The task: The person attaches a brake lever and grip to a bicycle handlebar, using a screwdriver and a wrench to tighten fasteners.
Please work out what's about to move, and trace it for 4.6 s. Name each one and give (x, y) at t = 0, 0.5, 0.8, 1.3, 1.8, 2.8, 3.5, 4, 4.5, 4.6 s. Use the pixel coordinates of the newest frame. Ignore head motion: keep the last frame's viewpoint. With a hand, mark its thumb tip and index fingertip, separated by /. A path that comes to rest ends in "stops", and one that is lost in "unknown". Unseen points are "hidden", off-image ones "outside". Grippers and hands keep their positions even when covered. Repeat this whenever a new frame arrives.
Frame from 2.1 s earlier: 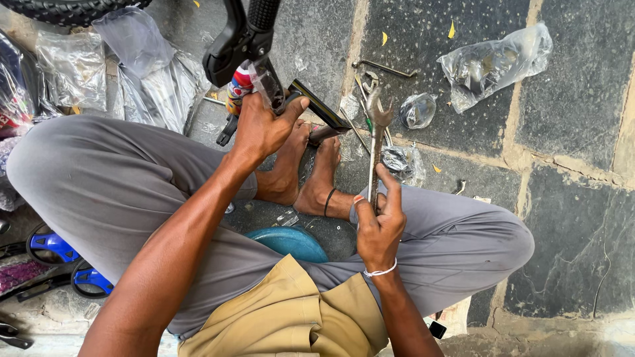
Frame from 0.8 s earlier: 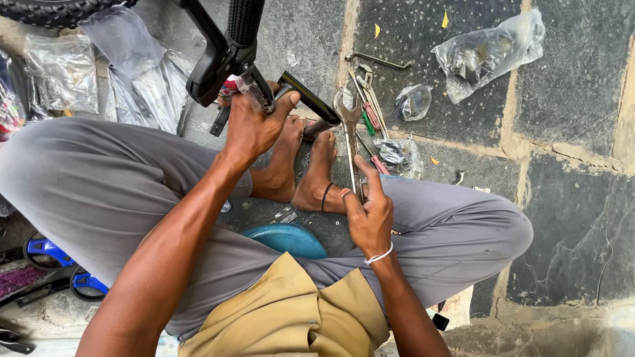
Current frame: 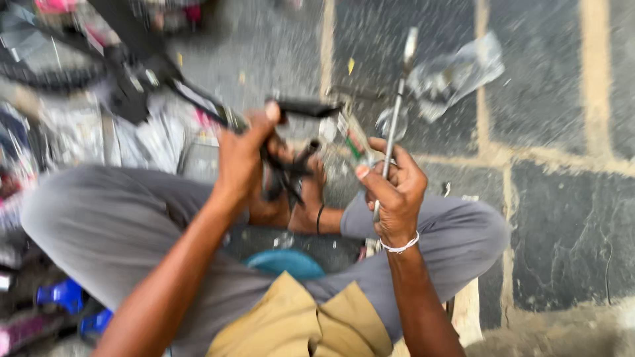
black bicycle handlebar with stem and brake levers: (243, 127) (271, 157) (262, 108) (268, 117) (274, 120) (275, 115) (274, 119) (272, 115) (263, 125) (266, 142)
large open-ended steel wrench: (395, 124) (367, 92) (381, 146) (359, 176) (340, 176) (339, 173) (363, 169) (417, 169) (418, 124) (408, 118)
left hand: (271, 115)/(279, 128) (302, 138)/(312, 153) (292, 109)/(268, 131) (293, 118)/(281, 123) (297, 124)/(282, 125) (298, 119)/(282, 124) (297, 118)/(279, 125) (297, 116)/(283, 124) (296, 118)/(293, 131) (303, 134)/(305, 145)
right hand: (362, 170)/(372, 144) (344, 157)/(351, 128) (368, 181)/(372, 162) (350, 206)/(368, 175) (337, 204)/(342, 175) (338, 204)/(343, 169) (357, 205)/(373, 171) (373, 208)/(391, 191) (377, 172)/(394, 153) (356, 169)/(383, 149)

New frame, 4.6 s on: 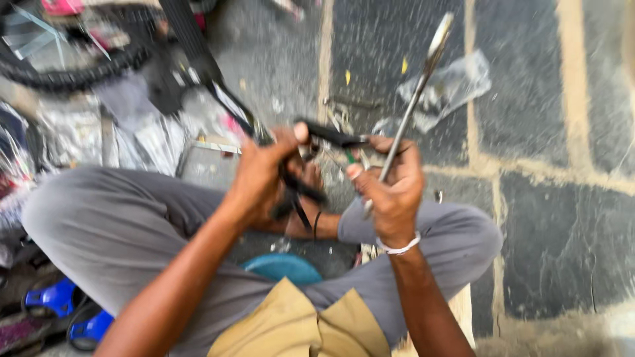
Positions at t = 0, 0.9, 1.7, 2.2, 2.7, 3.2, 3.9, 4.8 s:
black bicycle handlebar with stem and brake levers: (264, 139) (320, 199) (330, 191) (327, 191) (327, 192) (327, 188) (326, 191) (336, 189)
large open-ended steel wrench: (407, 119) (408, 106) (358, 155) (364, 144) (379, 146) (430, 133) (364, 147) (363, 150)
left hand: (302, 132)/(303, 143) (336, 197)/(315, 186) (345, 186)/(335, 186) (343, 187)/(329, 182) (343, 188)/(333, 183) (344, 185)/(331, 177) (342, 188)/(331, 186) (334, 192)/(329, 182)
right hand: (354, 168)/(381, 149) (396, 144)/(397, 119) (361, 183)/(364, 149) (366, 174)/(376, 143) (374, 167)/(380, 149) (394, 149)/(397, 147) (374, 164)/(386, 161) (378, 169)/(382, 162)

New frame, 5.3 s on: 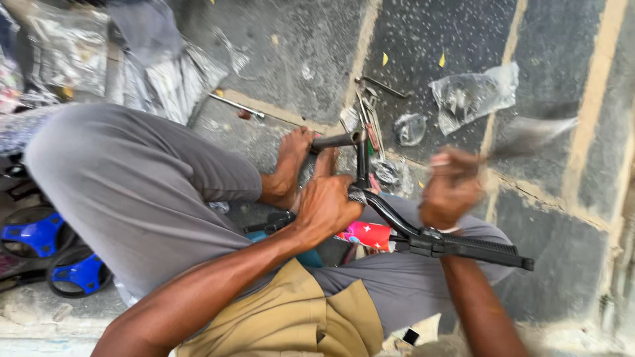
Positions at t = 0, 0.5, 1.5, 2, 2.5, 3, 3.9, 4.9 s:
black bicycle handlebar with stem and brake levers: (359, 193) (358, 193) (354, 195) (351, 197) (346, 193) (346, 195) (350, 202) (356, 193)
large open-ended steel wrench: (491, 156) (390, 157) (380, 161) (417, 138) (473, 148) (399, 142) (395, 152) (413, 136)
left hand: (361, 193)/(351, 181) (351, 201)/(345, 187) (348, 204)/(341, 188) (346, 203)/(343, 184) (359, 197)/(341, 189) (367, 200)/(349, 184) (359, 203)/(343, 190) (357, 192)/(345, 184)
right hand: (443, 157)/(448, 151) (399, 182)/(403, 174) (393, 183)/(396, 165) (403, 155)/(406, 149) (438, 143)/(441, 136) (403, 158)/(395, 149) (397, 163)/(400, 167) (409, 150)/(412, 152)

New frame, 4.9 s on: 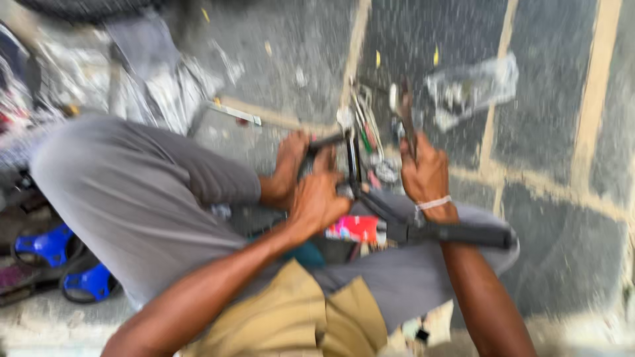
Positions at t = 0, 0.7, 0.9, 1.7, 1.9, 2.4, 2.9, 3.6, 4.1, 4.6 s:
black bicycle handlebar with stem and brake levers: (355, 191) (353, 188) (353, 196) (351, 219) (353, 202) (350, 200) (350, 198) stops
large open-ended steel wrench: (409, 134) (406, 141) (405, 143) (400, 177) (421, 160) (376, 161) (378, 160) (382, 158) (392, 156) (405, 130)
left hand: (355, 190)/(345, 184) (351, 190)/(347, 181) (343, 198)/(340, 186) (341, 220)/(337, 207) (352, 204)/(340, 192) (346, 204)/(339, 194) (344, 205)/(340, 193) (341, 200)/(334, 195) (347, 198)/(335, 194) (348, 197)/(336, 191)
right hand: (406, 147)/(410, 150) (415, 150)/(414, 138) (410, 158)/(411, 144) (386, 182)/(385, 181) (400, 176)/(392, 173) (382, 176)/(391, 170) (392, 178)/(394, 167) (385, 170)/(387, 162) (396, 161)/(395, 152) (389, 143)/(391, 151)

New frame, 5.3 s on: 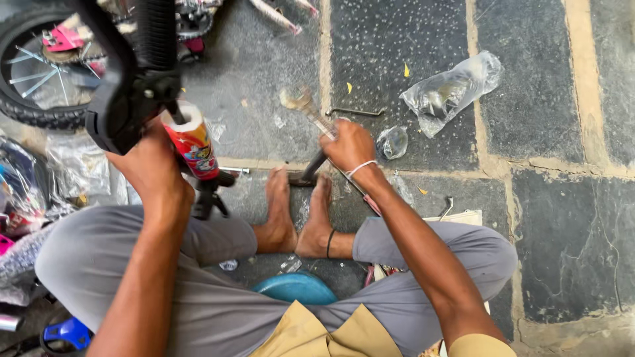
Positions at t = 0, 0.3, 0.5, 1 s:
black bicycle handlebar with stem and brake levers: (171, 139) (182, 103) (197, 108) (270, 103)
large open-ended steel wrench: (322, 124) (364, 76) (346, 131) hidden
hammer with metal pipe handle: (314, 166) (326, 102) hidden hidden
left hand: (156, 102)/(156, 90) (177, 92)/(174, 90) (217, 116)/(199, 95) (274, 103)/(265, 71)
right hand: (323, 136)/(336, 135) (355, 88)/(369, 93) (349, 139)/(359, 145) (386, 137)/(337, 149)

